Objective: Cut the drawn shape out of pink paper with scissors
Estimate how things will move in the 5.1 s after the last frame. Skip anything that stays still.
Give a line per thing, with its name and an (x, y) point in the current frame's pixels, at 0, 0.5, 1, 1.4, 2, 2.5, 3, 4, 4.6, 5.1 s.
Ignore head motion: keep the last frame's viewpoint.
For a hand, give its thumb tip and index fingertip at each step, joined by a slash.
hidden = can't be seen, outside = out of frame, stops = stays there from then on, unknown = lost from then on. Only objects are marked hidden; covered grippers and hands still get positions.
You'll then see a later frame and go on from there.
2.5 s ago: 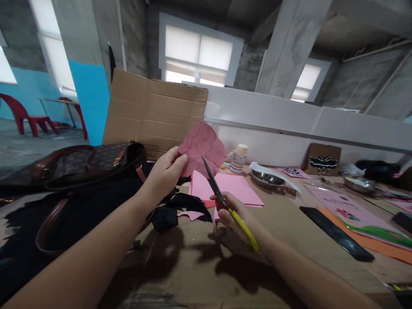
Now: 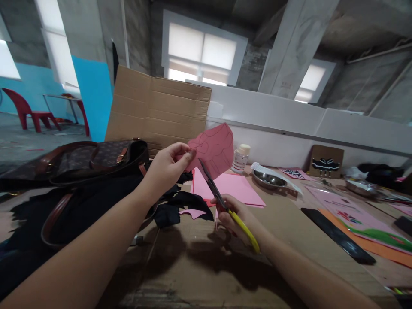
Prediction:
pink paper with drawn outline: (212, 150) (212, 150) (212, 150) (212, 150) (212, 151) (213, 151) (213, 150) (216, 149) (217, 150) (223, 160)
scissors with yellow and red handles: (225, 206) (225, 206) (224, 206) (224, 206) (224, 207) (224, 206) (224, 206) (233, 201) (232, 202) (228, 202)
left hand: (198, 153)/(193, 157) (199, 152)/(194, 157) (198, 152)/(194, 157) (200, 152)/(194, 156) (200, 153)/(194, 157) (199, 153)/(195, 156) (200, 152)/(194, 156) (213, 166)/(207, 167) (214, 164)/(206, 172) (211, 166)/(201, 170)
right hand: (214, 213)/(212, 205) (214, 214)/(212, 205) (212, 215)/(213, 209) (212, 215)/(214, 209) (213, 215)/(214, 209) (212, 216)/(214, 209) (213, 215)/(215, 209) (229, 206)/(216, 198) (227, 207)/(216, 200) (221, 208)/(215, 203)

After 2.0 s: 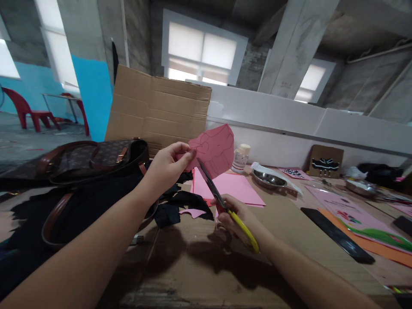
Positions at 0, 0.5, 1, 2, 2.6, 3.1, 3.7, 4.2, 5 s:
pink paper with drawn outline: (212, 150) (213, 151) (213, 150) (217, 149) (217, 150) (223, 159) (224, 161) (224, 160) (217, 151)
scissors with yellow and red handles: (224, 206) (224, 206) (224, 206) (233, 201) (232, 201) (228, 202) (227, 203) (227, 204) (231, 200)
left hand: (200, 152)/(194, 157) (199, 152)/(195, 156) (200, 152)/(194, 156) (214, 166)/(207, 167) (214, 163)/(206, 172) (211, 165)/(201, 170) (205, 164)/(208, 161) (205, 165)/(208, 161) (214, 166)/(209, 164)
right hand: (213, 214)/(214, 208) (212, 216)/(214, 208) (213, 215)/(215, 208) (229, 205)/(217, 198) (227, 207)/(216, 200) (221, 208)/(215, 202) (218, 208)/(215, 205) (220, 208)/(214, 203) (230, 206)/(215, 197)

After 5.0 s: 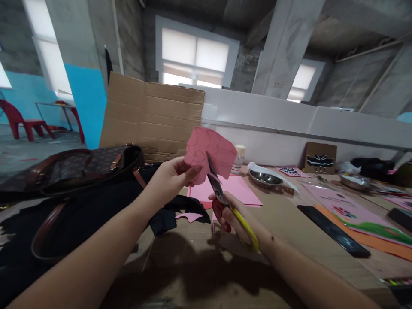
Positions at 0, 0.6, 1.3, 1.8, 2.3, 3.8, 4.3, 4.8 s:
pink paper with drawn outline: (208, 154) (206, 156) (201, 161) (214, 158) (216, 166) (214, 155) (203, 161) (202, 162)
left hand: (205, 169)/(201, 167) (208, 172)/(203, 173) (207, 177)/(199, 186) (205, 168)/(192, 178) (201, 170)/(195, 177) (205, 169)/(196, 179) (209, 178)/(202, 189) (209, 177)/(200, 189)

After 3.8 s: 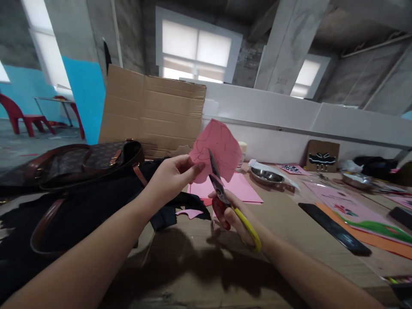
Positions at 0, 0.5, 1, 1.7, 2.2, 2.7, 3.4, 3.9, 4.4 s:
pink paper with drawn outline: (216, 151) (205, 157) stops
left hand: (206, 166)/(197, 176) (210, 174)/(203, 186) (211, 174)/(202, 185) (210, 172)/(201, 185) (205, 162)/(200, 177) (204, 159)/(195, 176) stops

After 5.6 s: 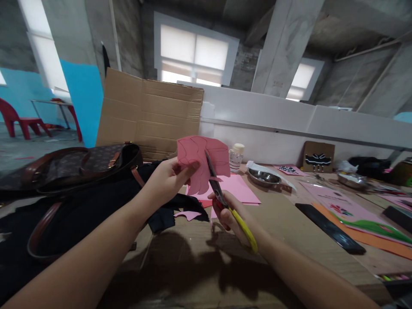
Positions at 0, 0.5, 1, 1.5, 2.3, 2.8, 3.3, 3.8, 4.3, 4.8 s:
right hand: (222, 210)/(211, 203) (219, 209)/(210, 204) (217, 209)/(210, 205) (218, 209)/(209, 205) (224, 211)/(210, 203) (223, 210)/(212, 204) (224, 211)/(214, 206) (224, 211)/(214, 208) stops

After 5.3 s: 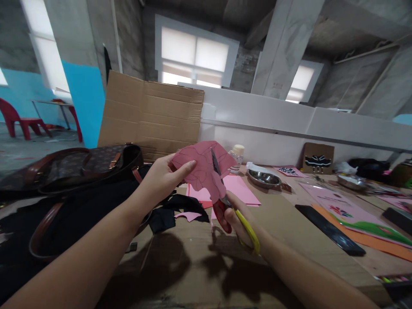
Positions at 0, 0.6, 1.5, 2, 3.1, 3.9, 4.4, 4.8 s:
pink paper with drawn outline: (203, 167) (204, 168) (204, 168) (204, 167) (204, 175) (206, 176) (205, 177) (201, 177)
left hand: (200, 162)/(196, 165) (197, 163)/(196, 168) (198, 165)/(196, 169) (198, 165)/(196, 170) (202, 169)/(195, 170) (203, 170)/(202, 174) (203, 169)/(202, 172) (198, 168)/(193, 171)

